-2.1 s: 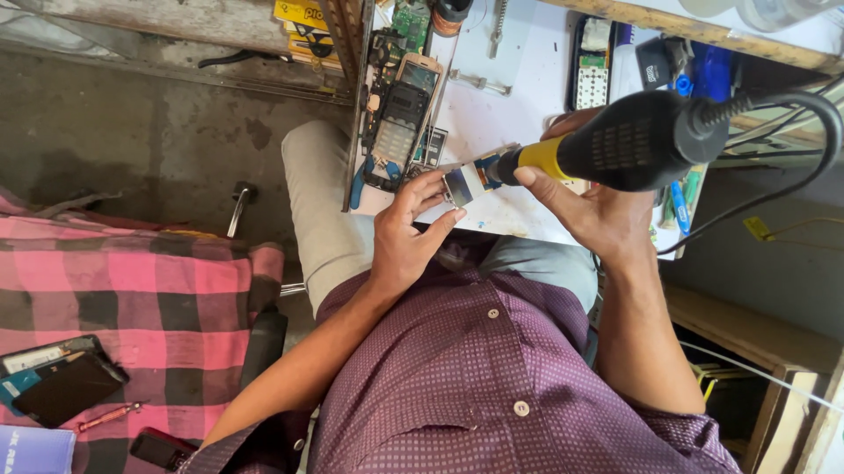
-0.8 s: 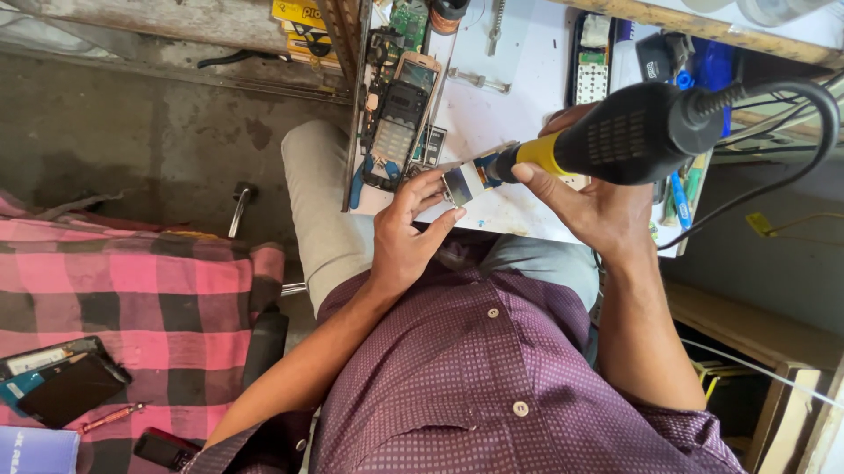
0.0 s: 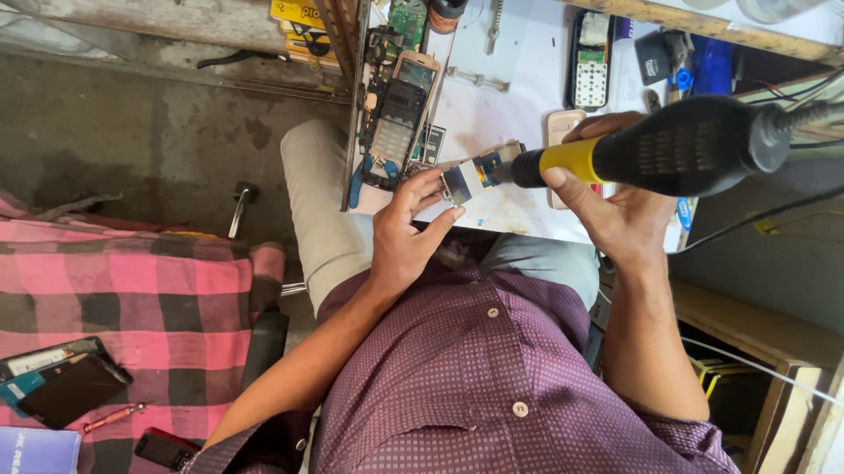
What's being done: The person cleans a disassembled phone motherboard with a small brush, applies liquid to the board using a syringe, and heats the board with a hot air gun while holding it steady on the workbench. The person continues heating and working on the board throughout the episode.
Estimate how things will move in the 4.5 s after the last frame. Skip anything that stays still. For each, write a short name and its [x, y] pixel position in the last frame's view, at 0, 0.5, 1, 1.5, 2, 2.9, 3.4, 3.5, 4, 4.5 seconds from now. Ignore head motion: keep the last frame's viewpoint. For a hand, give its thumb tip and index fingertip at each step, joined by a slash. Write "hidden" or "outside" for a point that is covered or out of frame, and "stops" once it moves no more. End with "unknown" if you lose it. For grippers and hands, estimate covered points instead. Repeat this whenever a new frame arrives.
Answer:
black and yellow hot air gun: [653, 150] [664, 160] [670, 166] [666, 167] [660, 168] [657, 161] [659, 158] [656, 156] [651, 152] [647, 145]
right hand: [546, 170]/[586, 139] [560, 176]/[601, 142] [566, 178]/[611, 147] [569, 180]/[613, 145] [561, 180]/[601, 151] [558, 177]/[600, 148] [559, 176]/[599, 145] [556, 175]/[596, 146] [553, 171]/[590, 142] [545, 165]/[586, 135]

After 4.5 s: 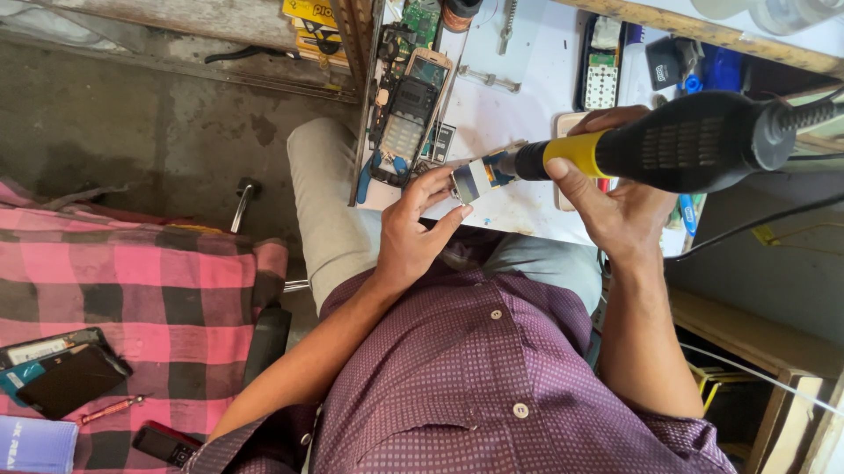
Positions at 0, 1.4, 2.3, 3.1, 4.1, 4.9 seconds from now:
black and yellow hot air gun: [653, 146] [652, 146] [675, 163] [724, 238] [696, 247] [561, 213]
blue phone motherboard with silver shields: [491, 171] [490, 172] [492, 173] [484, 174] [477, 174] [395, 153]
left hand: [467, 209]/[448, 167] [466, 210]/[447, 168] [467, 210]/[447, 170] [454, 212]/[437, 171] [443, 213]/[429, 172] [377, 172]/[352, 128]
right hand: [550, 164]/[592, 135] [550, 163]/[590, 136] [573, 178]/[618, 145] [673, 235]/[732, 213] [618, 233]/[659, 216] [506, 206]/[541, 182]

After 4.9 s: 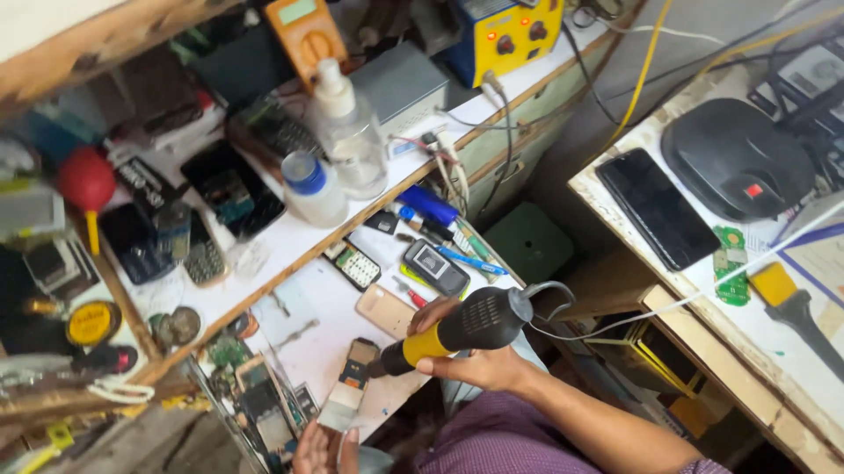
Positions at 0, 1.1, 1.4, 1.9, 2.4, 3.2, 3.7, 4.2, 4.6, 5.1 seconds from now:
black and yellow hot air gun: [458, 332] [436, 343] [435, 343] [439, 338] [463, 313] [451, 250] [438, 249] [431, 253] stops
blue phone motherboard with silver shields: [350, 384] [319, 394] [323, 393] [328, 390] [353, 382] [385, 343] stops
left hand: [349, 413]/[306, 403] [318, 416]/[273, 406] [322, 418]/[282, 404] [326, 423]/[278, 415] [356, 433]/[314, 416] [398, 385]/[356, 373] stops
right hand: [421, 367]/[423, 330] [396, 379]/[396, 341] [396, 379]/[396, 341] [398, 374]/[399, 335] [421, 356]/[420, 316] [415, 304]/[418, 262] [406, 299]/[406, 263] [402, 303]/[400, 271] stops

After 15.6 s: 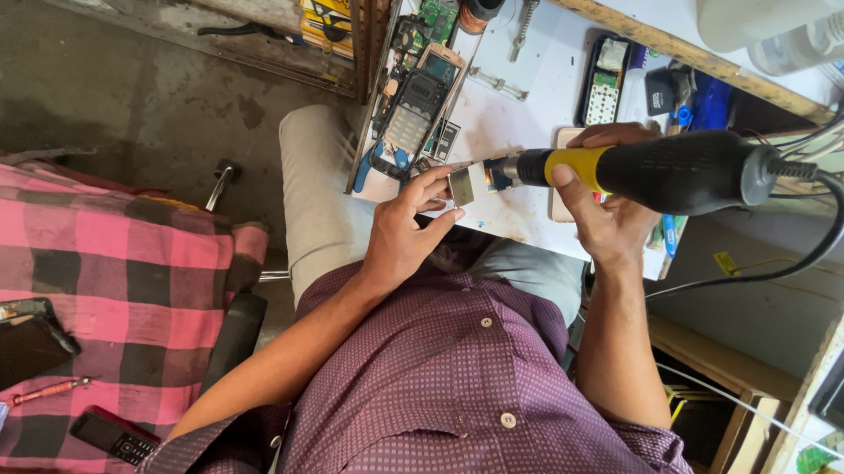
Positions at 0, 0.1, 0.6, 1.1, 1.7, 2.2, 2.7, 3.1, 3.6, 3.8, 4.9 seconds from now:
black and yellow hot air gun: [640, 171] [638, 170] [644, 177] [650, 187] [649, 186] [647, 183] [647, 182] [650, 180] [656, 177] [658, 176] [652, 168]
right hand: [554, 170]/[593, 149] [554, 170]/[593, 149] [562, 177]/[601, 156] [568, 187]/[606, 164] [567, 185]/[605, 161] [565, 185]/[602, 161] [565, 183]/[603, 159] [567, 181]/[604, 158] [571, 175]/[612, 154] [574, 173]/[615, 151] [567, 169]/[605, 146]

